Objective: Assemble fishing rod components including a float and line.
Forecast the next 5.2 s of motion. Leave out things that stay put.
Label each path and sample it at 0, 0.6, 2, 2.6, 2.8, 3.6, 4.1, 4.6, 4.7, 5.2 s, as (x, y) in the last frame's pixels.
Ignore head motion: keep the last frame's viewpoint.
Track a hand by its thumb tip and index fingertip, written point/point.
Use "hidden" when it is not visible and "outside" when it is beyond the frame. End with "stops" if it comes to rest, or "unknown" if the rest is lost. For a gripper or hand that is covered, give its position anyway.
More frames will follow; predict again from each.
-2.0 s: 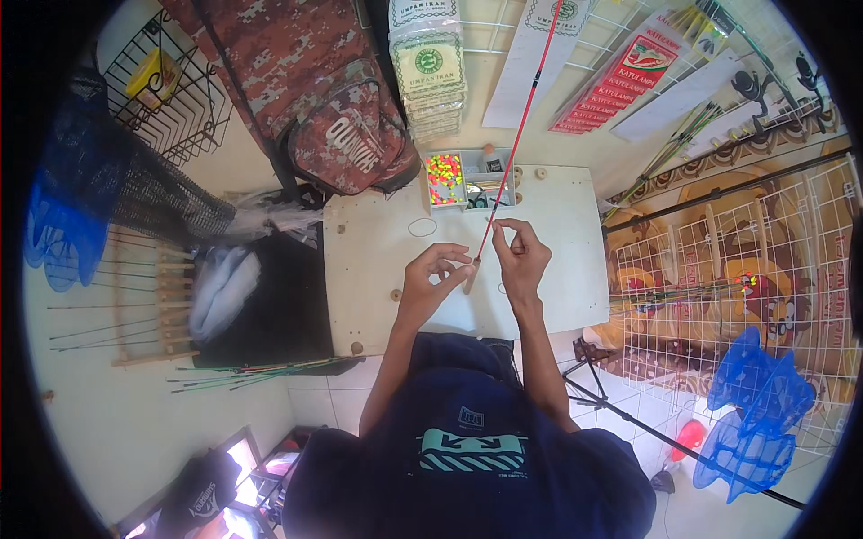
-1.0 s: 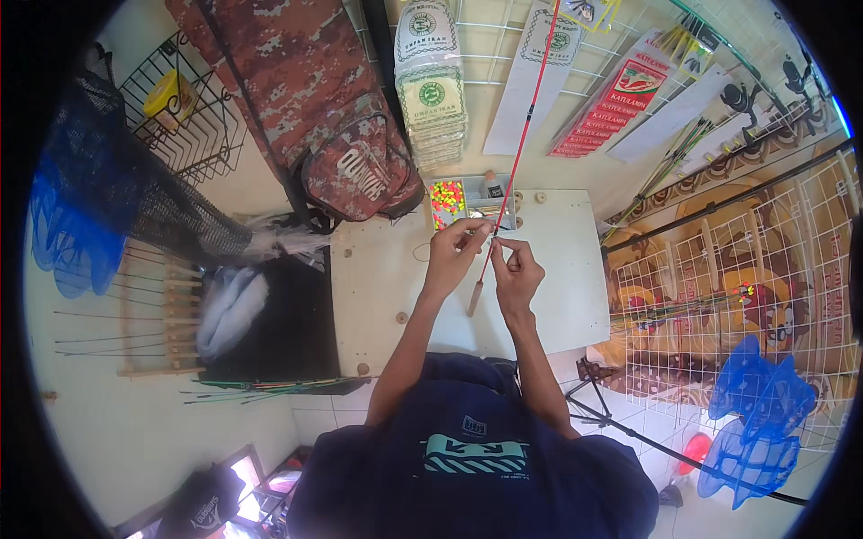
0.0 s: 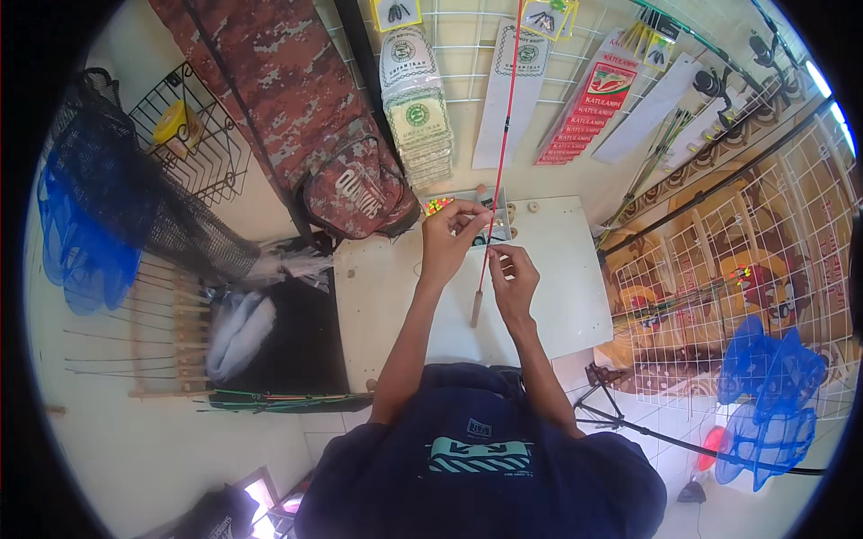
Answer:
red fishing rod with wooden handle: (500, 166) (496, 162) (510, 162) (517, 194) (524, 195) (531, 197) (535, 197) (538, 195) stops
left hand: (487, 217)/(485, 213) (502, 198)/(500, 191) (506, 189)/(507, 171) (512, 227)/(512, 206) (513, 230)/(513, 208) (515, 233)/(519, 211) (519, 235)/(523, 211) stops
right hand: (492, 254)/(495, 248) (502, 214)/(509, 202) (525, 187)/(530, 178) (539, 208)/(555, 191) (536, 210)/(552, 192) (544, 209)/(558, 186) (547, 206)/(551, 187) (546, 205)/(553, 188) (548, 205)/(555, 188) (555, 197)/(556, 193)

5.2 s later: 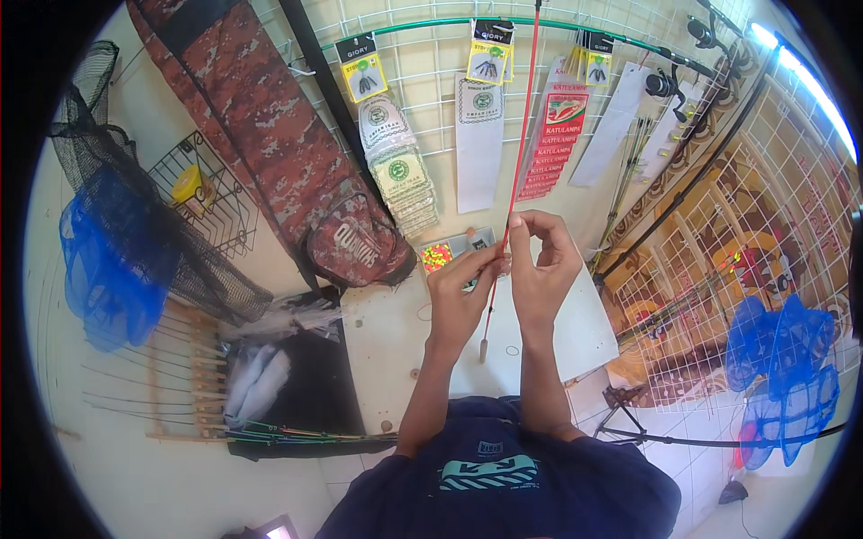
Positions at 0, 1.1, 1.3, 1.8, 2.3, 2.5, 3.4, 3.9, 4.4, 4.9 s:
red fishing rod with wooden handle: (508, 224) (502, 226) (507, 226) (527, 234) (555, 228) (561, 229) (590, 229) (589, 214) (583, 210) (572, 209)
left hand: (495, 262)/(498, 241) (442, 283)/(449, 262) (433, 292)/(442, 271) (436, 308)/(444, 287) (447, 308)/(453, 290) (455, 307)/(460, 287) (531, 272)/(530, 247) (574, 226)/(575, 220) (566, 225)/(568, 217) (559, 223)/(560, 216)
right hand: (517, 223)/(518, 219) (535, 207)/(526, 206) (542, 207)/(531, 207) (568, 214)/(556, 215) (593, 218)/(581, 215) (598, 217)/(587, 217) (608, 218)/(598, 215) (601, 214)/(594, 212) (593, 220)/(591, 205) (582, 225)/(579, 215)

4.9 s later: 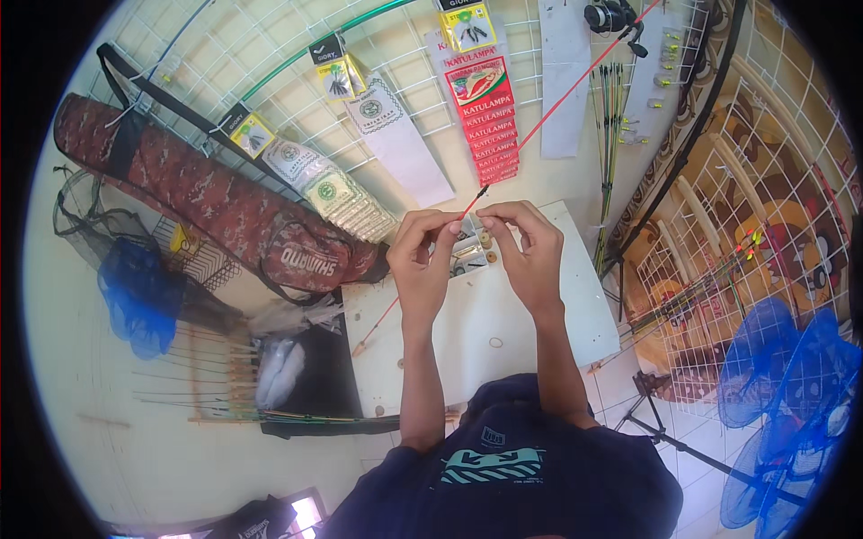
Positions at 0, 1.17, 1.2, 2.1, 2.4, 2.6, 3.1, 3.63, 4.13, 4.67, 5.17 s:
left hand: (455, 225)/(456, 217) (479, 240)/(472, 233) (479, 240)/(472, 234) (468, 227)/(470, 225) stops
right hand: (490, 221)/(485, 210) (479, 244)/(479, 235) (479, 244)/(479, 236) (486, 227)/(484, 224) (485, 226)/(482, 222) (486, 225)/(483, 221) (489, 224)/(486, 220) (484, 227)/(484, 222) (486, 229)/(486, 221) (489, 226)/(489, 218) (492, 223)/(489, 212)

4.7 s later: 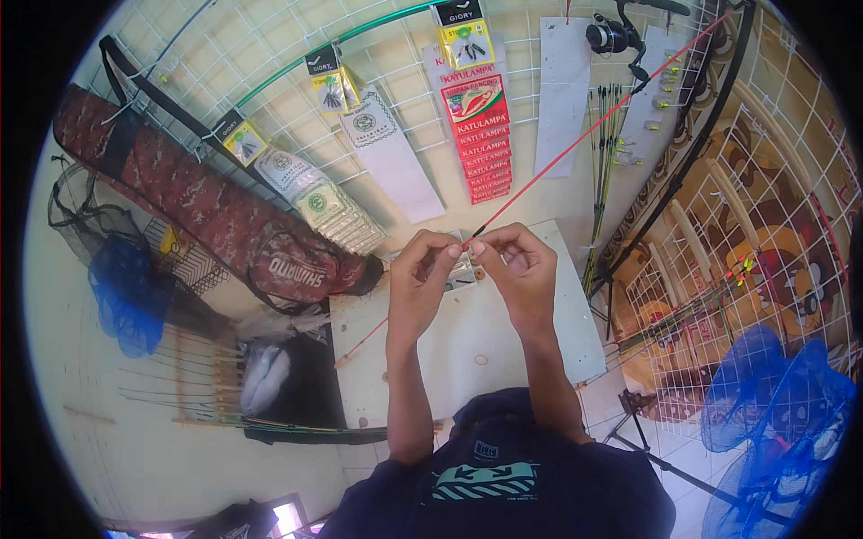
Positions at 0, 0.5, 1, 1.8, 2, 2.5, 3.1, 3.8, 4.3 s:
red fishing rod with wooden handle: (472, 237) (471, 237) (474, 239) (482, 243) (483, 241) (489, 243) (502, 246) (490, 250) (455, 263)
right hand: (477, 249)/(477, 241) (480, 247)/(478, 235) (482, 243)/(484, 228) (498, 237)/(495, 233) (500, 236)/(495, 232) (518, 227)/(510, 225) (553, 220)/(545, 218) (536, 225)/(532, 225) (515, 229)/(510, 229)

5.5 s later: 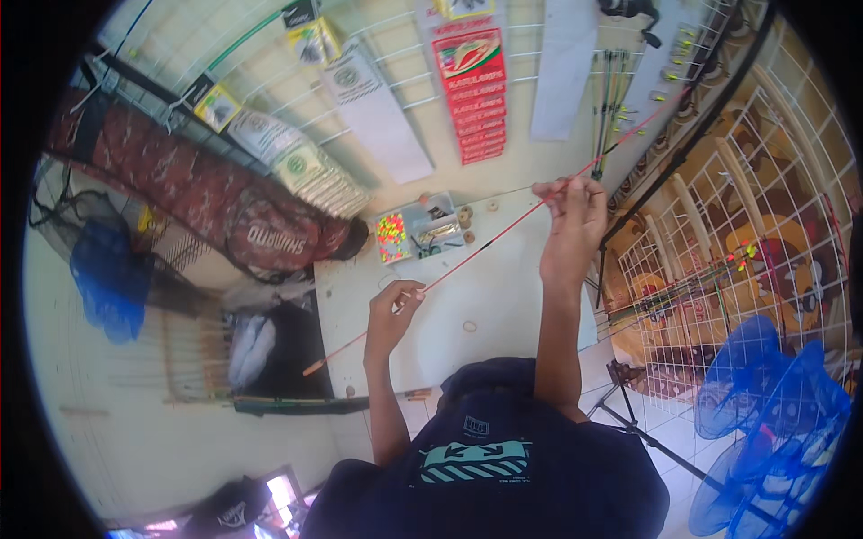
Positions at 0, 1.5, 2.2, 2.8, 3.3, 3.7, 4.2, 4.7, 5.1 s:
red fishing rod with wooden handle: (475, 253) (451, 255) (432, 237) (428, 237) (432, 225) (433, 227) (441, 231) stops
left hand: (421, 296)/(419, 287) (388, 298)/(389, 292) (360, 313)/(355, 291) (475, 201)/(476, 184) (469, 195)/(471, 184) (473, 202)/(474, 185) (476, 207)/(477, 191) stops
right hand: (577, 183)/(570, 182) (577, 182)/(576, 181) (487, 192)/(483, 195) (472, 213)/(467, 206) (483, 205)/(480, 200) (493, 203)/(491, 199) (495, 204)/(490, 201) (495, 205)/(490, 200) (505, 202)/(501, 192)

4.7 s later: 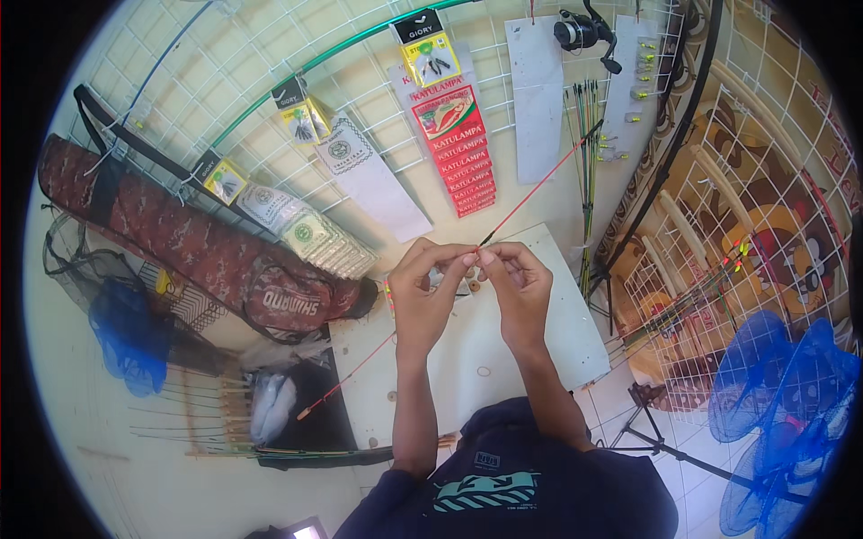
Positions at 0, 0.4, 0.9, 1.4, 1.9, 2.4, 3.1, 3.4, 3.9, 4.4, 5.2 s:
red fishing rod with wooden handle: (438, 288) (442, 288) (445, 287) (451, 292) (455, 288) (454, 286) (455, 289) (455, 290) (451, 296) (455, 298) (460, 301)
left hand: (470, 261)/(470, 246) (475, 262)/(473, 246) (478, 260)/(477, 248) (485, 265)/(484, 259) (485, 264)/(484, 257) (485, 261)/(482, 258) (486, 265)/(486, 259) (486, 265)/(484, 260) (487, 270)/(489, 266) (487, 277)/(493, 277) (530, 263)/(523, 234)
right hand: (486, 256)/(482, 252) (495, 253)/(492, 243) (500, 248)/(497, 237) (502, 244)/(494, 238) (506, 242)/(498, 240) (503, 242)/(500, 233) (510, 240)/(504, 240) (512, 240)/(504, 240) (520, 234)/(513, 235) (550, 231)/(546, 222) (550, 230)/(545, 219)

